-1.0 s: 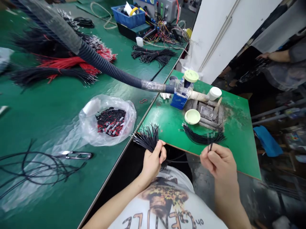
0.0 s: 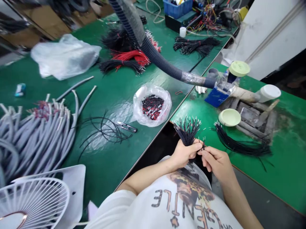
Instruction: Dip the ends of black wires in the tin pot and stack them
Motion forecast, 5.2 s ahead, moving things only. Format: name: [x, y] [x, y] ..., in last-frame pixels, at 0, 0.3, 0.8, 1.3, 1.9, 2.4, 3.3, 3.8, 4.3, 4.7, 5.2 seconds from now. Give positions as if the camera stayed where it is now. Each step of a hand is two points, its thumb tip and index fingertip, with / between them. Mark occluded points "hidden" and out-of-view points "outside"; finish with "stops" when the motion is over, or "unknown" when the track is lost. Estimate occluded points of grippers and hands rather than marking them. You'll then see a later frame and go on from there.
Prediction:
large bundle of black wires: [188, 135] [188, 135] [185, 135] [185, 134] [186, 134] [185, 134] [183, 133] [183, 132] [183, 132] [186, 132] [191, 138]
small bunch of black wires: [203, 148] [203, 147] [201, 146] [200, 146] [203, 143] [246, 125] [245, 118] [266, 121] [263, 119] [272, 134] hidden
left hand: [203, 144]/[201, 146] [203, 144]/[200, 147] [201, 141]/[198, 148] [201, 141]/[198, 148] [200, 140]/[200, 144] [201, 141]/[201, 144] [198, 139]/[197, 142] [196, 138]/[196, 142] [196, 137]/[196, 140] [198, 138]/[200, 143] [203, 147]/[204, 150]
right hand: [203, 151]/[203, 162] [201, 152]/[202, 162] [202, 150]/[199, 155] [202, 150]/[200, 158] [207, 150]/[205, 156] [246, 125]/[250, 133] [248, 118]/[250, 124] [255, 118]/[258, 119] [258, 114]/[260, 120] [279, 132]/[279, 138] [214, 143]/[211, 142]

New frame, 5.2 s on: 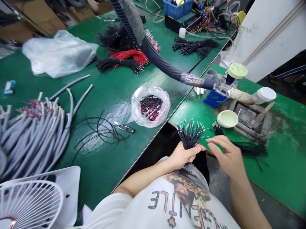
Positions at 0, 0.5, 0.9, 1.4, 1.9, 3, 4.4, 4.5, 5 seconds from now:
large bundle of black wires: [189, 139] [185, 137] [181, 134] [184, 135] stops
small bunch of black wires: hidden [202, 139] [212, 146] [200, 147] [201, 146] stops
left hand: [202, 148]/[202, 151] [197, 141]/[198, 154] [193, 136]/[198, 140] [200, 143]/[200, 147] [199, 142]/[198, 150] [199, 142]/[200, 144] [202, 143]/[201, 145] stops
right hand: [212, 144]/[209, 143] [199, 140]/[197, 144] [212, 147]/[208, 149] [201, 151]/[199, 157] [202, 148]/[201, 154] [204, 148]/[204, 157] [202, 149]/[201, 154] [203, 149]/[203, 156] [203, 148]/[204, 157]

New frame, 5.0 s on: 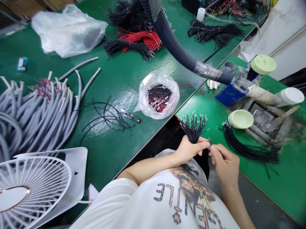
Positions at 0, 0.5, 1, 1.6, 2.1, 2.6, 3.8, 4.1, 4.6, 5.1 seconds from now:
large bundle of black wires: [193, 133] [194, 133] [190, 132] [190, 131] [189, 130] [188, 129] [195, 137] [197, 140] [190, 134] [192, 135]
small bunch of black wires: [210, 144] [230, 146] [246, 124] [243, 122] [279, 123] [271, 126] hidden hidden hidden hidden
left hand: [211, 143]/[209, 145] [211, 144]/[211, 145] [206, 142]/[205, 143] [205, 141]/[205, 143] [206, 139]/[204, 141] [204, 138]/[203, 139] [210, 149]/[210, 153] [212, 158]/[202, 158] [203, 139]/[202, 148] [204, 139]/[202, 151]
right hand: [211, 148]/[211, 157] [232, 148]/[228, 150] [247, 123]/[246, 128] [243, 123]/[241, 126] [277, 122]/[277, 129] [268, 119]/[271, 125] [228, 144]/[224, 141] [202, 144]/[203, 149] [206, 140]/[204, 144] [206, 141]/[206, 144]

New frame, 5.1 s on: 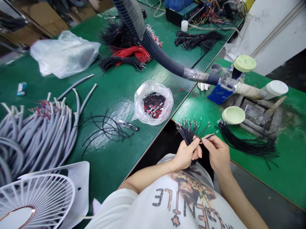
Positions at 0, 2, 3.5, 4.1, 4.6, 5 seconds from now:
small bunch of black wires: [205, 139] [248, 154] [202, 143] [204, 142] stops
left hand: [200, 138]/[200, 150] [201, 137]/[200, 144] [201, 137]/[196, 144] [203, 139]/[197, 147] [204, 138]/[198, 145] [203, 139]/[199, 144]
right hand: [203, 140]/[203, 143] [247, 159]/[246, 158] [203, 148]/[201, 152] [204, 145]/[202, 151] stops

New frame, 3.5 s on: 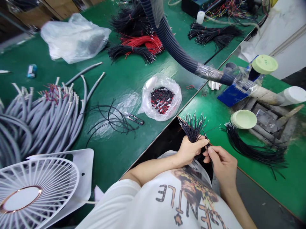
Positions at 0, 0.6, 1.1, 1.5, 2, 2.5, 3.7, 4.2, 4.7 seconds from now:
small bunch of black wires: [208, 145] [210, 144] [210, 144] [211, 144] [213, 144] [212, 144] [211, 146] [213, 144] [258, 134]
left hand: [210, 139]/[202, 145] [212, 141]/[204, 148] [212, 141]/[205, 147] [211, 141]/[205, 146] [212, 141]/[208, 147] [209, 136]/[206, 141] [211, 141]/[204, 145] [211, 139]/[205, 146] [209, 139]/[208, 140]
right hand: [209, 150]/[206, 154] [211, 148]/[208, 153] [211, 148]/[208, 154] [212, 149]/[209, 155] [214, 148]/[212, 154] [214, 149]/[212, 155] [212, 150]/[210, 155] [215, 148]/[213, 151] [262, 138]/[262, 143]

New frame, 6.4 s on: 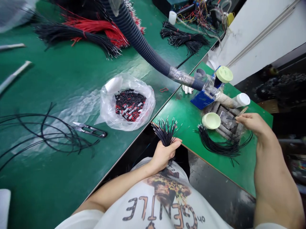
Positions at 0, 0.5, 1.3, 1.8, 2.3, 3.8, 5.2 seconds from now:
large bundle of black wires: [166, 136] [166, 135] [168, 138] [170, 139] [185, 140] [175, 135] [176, 130]
small bunch of black wires: [238, 119] [237, 119] [248, 136] [239, 146] [210, 150] [221, 128] [233, 124]
left hand: [181, 141]/[180, 142] [182, 140]/[180, 142] [183, 144]/[181, 145] [185, 146]/[183, 146] [204, 151]/[202, 145] [193, 144]/[192, 141] [190, 136]/[187, 137]
right hand: [237, 117]/[238, 122] [233, 116]/[235, 121] [250, 136]/[253, 142] [243, 150]/[242, 154] [213, 158]/[210, 160] [221, 127]/[221, 127] [231, 124]/[232, 127]

